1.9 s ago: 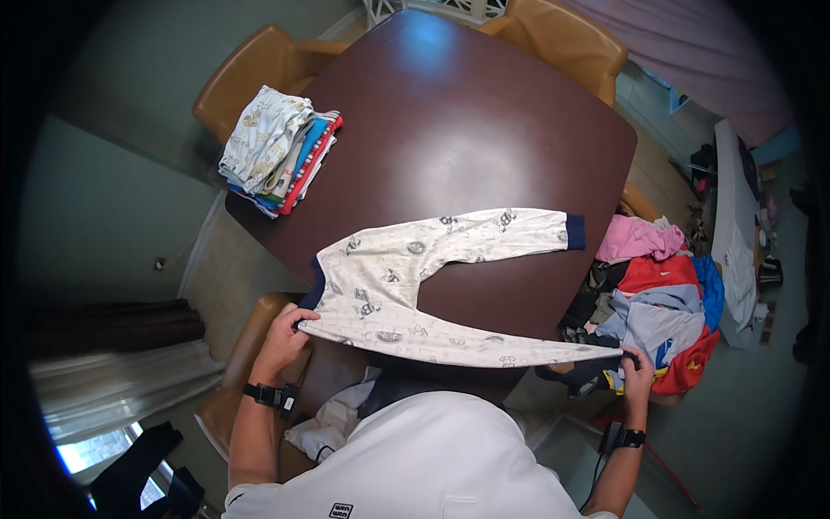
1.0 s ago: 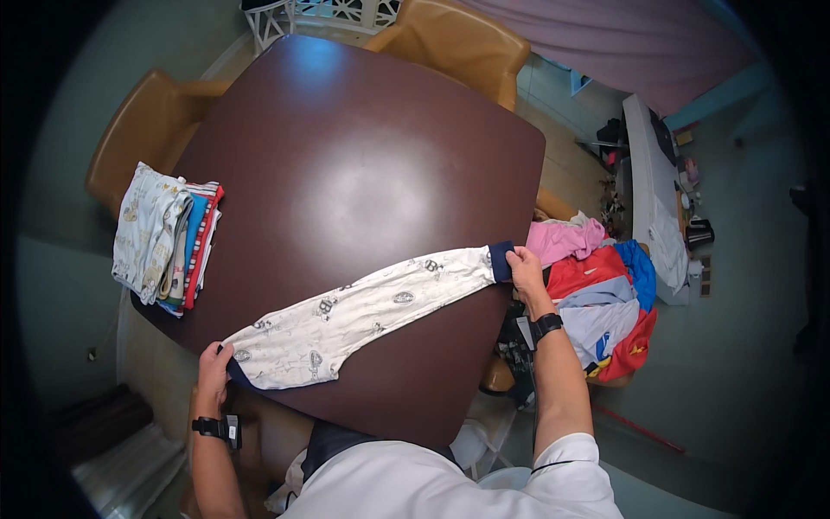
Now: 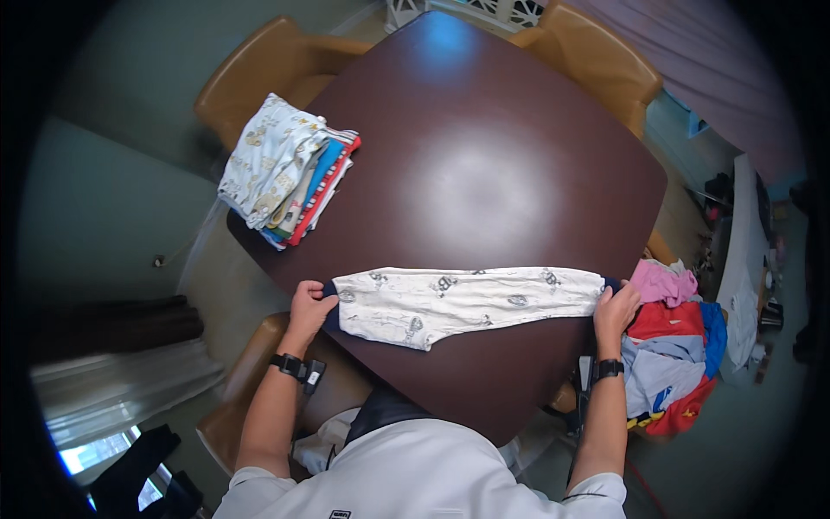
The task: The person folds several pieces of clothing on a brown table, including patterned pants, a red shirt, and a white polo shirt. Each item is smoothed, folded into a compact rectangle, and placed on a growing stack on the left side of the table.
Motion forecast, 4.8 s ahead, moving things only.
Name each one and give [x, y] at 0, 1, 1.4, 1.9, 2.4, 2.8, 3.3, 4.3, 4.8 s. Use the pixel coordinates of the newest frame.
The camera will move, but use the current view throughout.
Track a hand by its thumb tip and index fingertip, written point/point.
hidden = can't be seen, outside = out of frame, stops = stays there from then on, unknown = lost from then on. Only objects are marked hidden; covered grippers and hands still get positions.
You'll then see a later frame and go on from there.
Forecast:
white patterned pants with navy cuffs: [447, 301] [442, 308] [441, 308] [452, 310] [438, 294] [436, 312] [466, 331] [477, 339] [474, 330]
left hand: [338, 296]/[324, 285] [395, 316]/[393, 287] [391, 328]/[391, 291] [385, 295]/[376, 248] [401, 296]/[400, 246] [481, 361]/[489, 323] [455, 279]/[445, 239] [447, 246]/[432, 201] [422, 234]/[426, 222]
right hand: [610, 291]/[623, 284] [520, 354]/[550, 331] [528, 337]/[564, 317] [499, 354]/[524, 328] [549, 353]/[569, 349] [536, 403]/[544, 403] [533, 459]/[535, 454] [535, 452]/[539, 449] [537, 449]/[540, 447]

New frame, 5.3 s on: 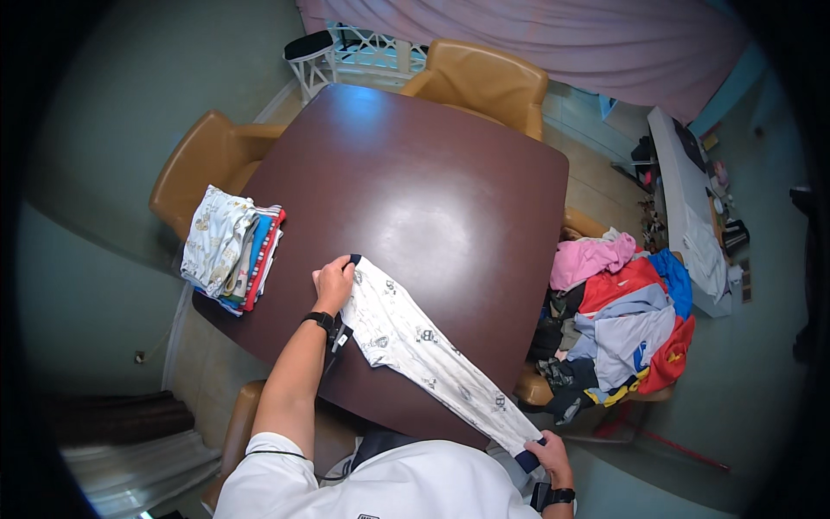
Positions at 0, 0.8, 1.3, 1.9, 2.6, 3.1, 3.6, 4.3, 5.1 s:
white patterned pants with navy cuffs: [418, 348] [417, 353] [403, 348] [390, 337] [397, 335] [383, 319] [386, 317] [384, 318] [396, 326]
left hand: [353, 264]/[351, 258] [352, 269]/[356, 253] [347, 275]/[335, 243] [423, 368]/[423, 330] [465, 424]/[476, 376] [437, 365]/[437, 365] [414, 350]/[411, 355] [422, 389]/[421, 345] [435, 350]/[440, 337]
right hand: [525, 445]/[530, 442] [524, 446]/[529, 444] [513, 433]/[516, 433] [503, 422]/[505, 419] [496, 393]/[500, 380] [459, 368]/[461, 361] [468, 383]/[471, 381] [458, 382]/[463, 384] [446, 344]/[453, 334]

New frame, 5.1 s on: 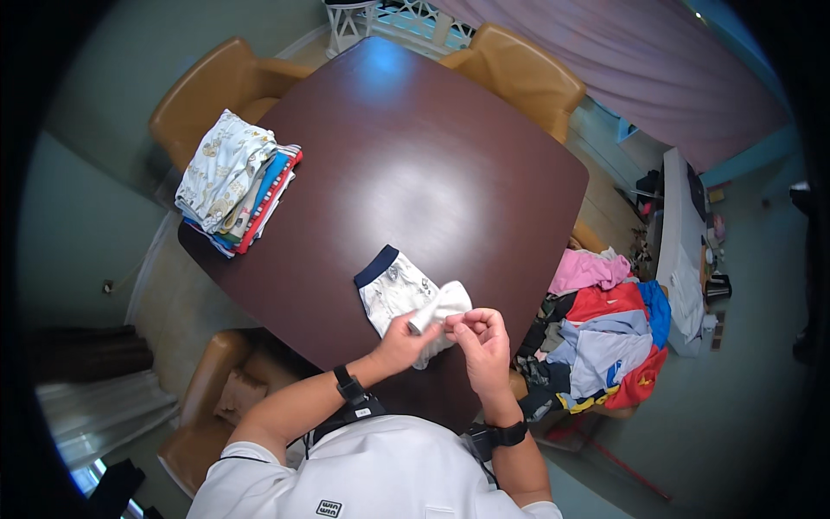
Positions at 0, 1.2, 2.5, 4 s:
white patterned pants with navy cuffs: [407, 298] [399, 303] [408, 345] [404, 305]
left hand: [442, 330]/[447, 318] [375, 275]/[355, 266] [374, 332]/[388, 320] [387, 362]/[397, 322]
right hand: [458, 326]/[465, 317] [423, 329]/[431, 339] [454, 350]/[450, 339] [390, 356]/[399, 320]

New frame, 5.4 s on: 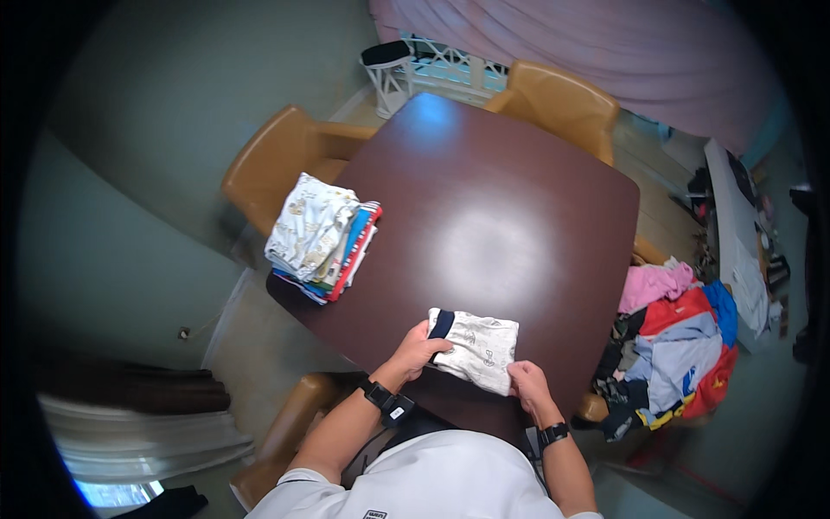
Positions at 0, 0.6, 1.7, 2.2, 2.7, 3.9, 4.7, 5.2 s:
white patterned pants with navy cuffs: [475, 348] [327, 165] [314, 221] [312, 205] stops
red apron with yellow straps: [711, 383] [711, 383] [711, 383] [711, 383] [711, 383] [711, 383] [678, 422] [674, 422]
left hand: [448, 343]/[450, 325] [296, 187]/[303, 182] [291, 257]/[300, 280] [317, 231]/[300, 208] [471, 362]/[470, 327] [499, 382]/[510, 351] stops
right hand: [507, 365]/[505, 368] [507, 365]/[504, 369] [506, 366]/[503, 370] [499, 366]/[495, 368] [528, 385]/[521, 387] [678, 372]/[673, 373] [674, 394]/[672, 396] [667, 424]/[671, 419]

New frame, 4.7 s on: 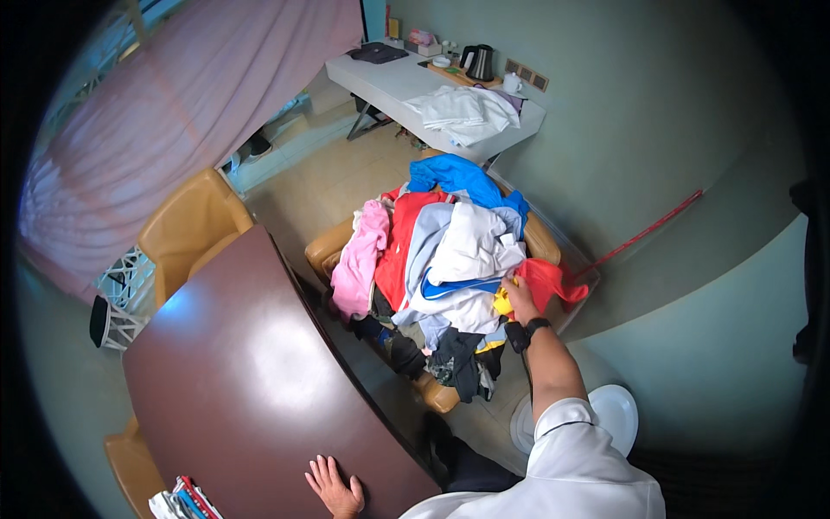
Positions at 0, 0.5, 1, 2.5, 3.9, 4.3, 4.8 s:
red apron with yellow straps: [538, 283] [531, 296] [393, 390] [331, 509] [290, 486] [210, 472] [228, 478]
left hand: [355, 478]/[330, 457] [351, 477]/[327, 456] [347, 459]/[323, 443] outside outside [188, 478]/[187, 475] [230, 514]/[230, 514]
right hand: [502, 277]/[506, 274] [528, 303]/[526, 295] [389, 427]/[364, 416] [374, 488]/[369, 482] [365, 450]/[353, 448] [280, 364]/[275, 362] [334, 422]/[327, 424]

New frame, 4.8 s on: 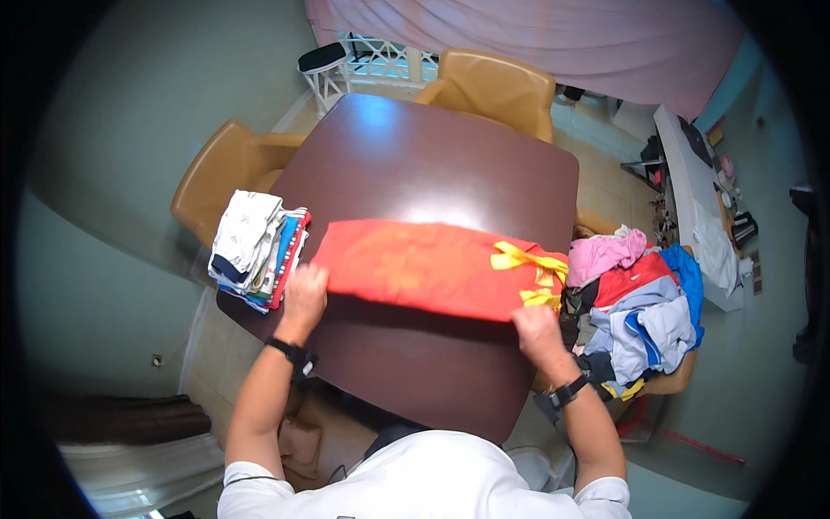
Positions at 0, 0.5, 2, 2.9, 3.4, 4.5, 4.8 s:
red apron with yellow straps: [434, 269] [417, 343] [419, 332] [416, 332] [393, 331] [373, 333] [364, 329]
left hand: [322, 281]/[323, 282] [294, 371]/[295, 364] [425, 375]/[422, 343] [451, 391]/[445, 353] [455, 356]/[457, 343] [381, 348]/[377, 339] [353, 341]/[345, 333]
right hand: [523, 324]/[519, 320] [473, 388]/[476, 385] [556, 341]/[546, 342] [565, 334]/[564, 329] [505, 322]/[508, 321] [489, 346]/[492, 343] [411, 349]/[409, 336]

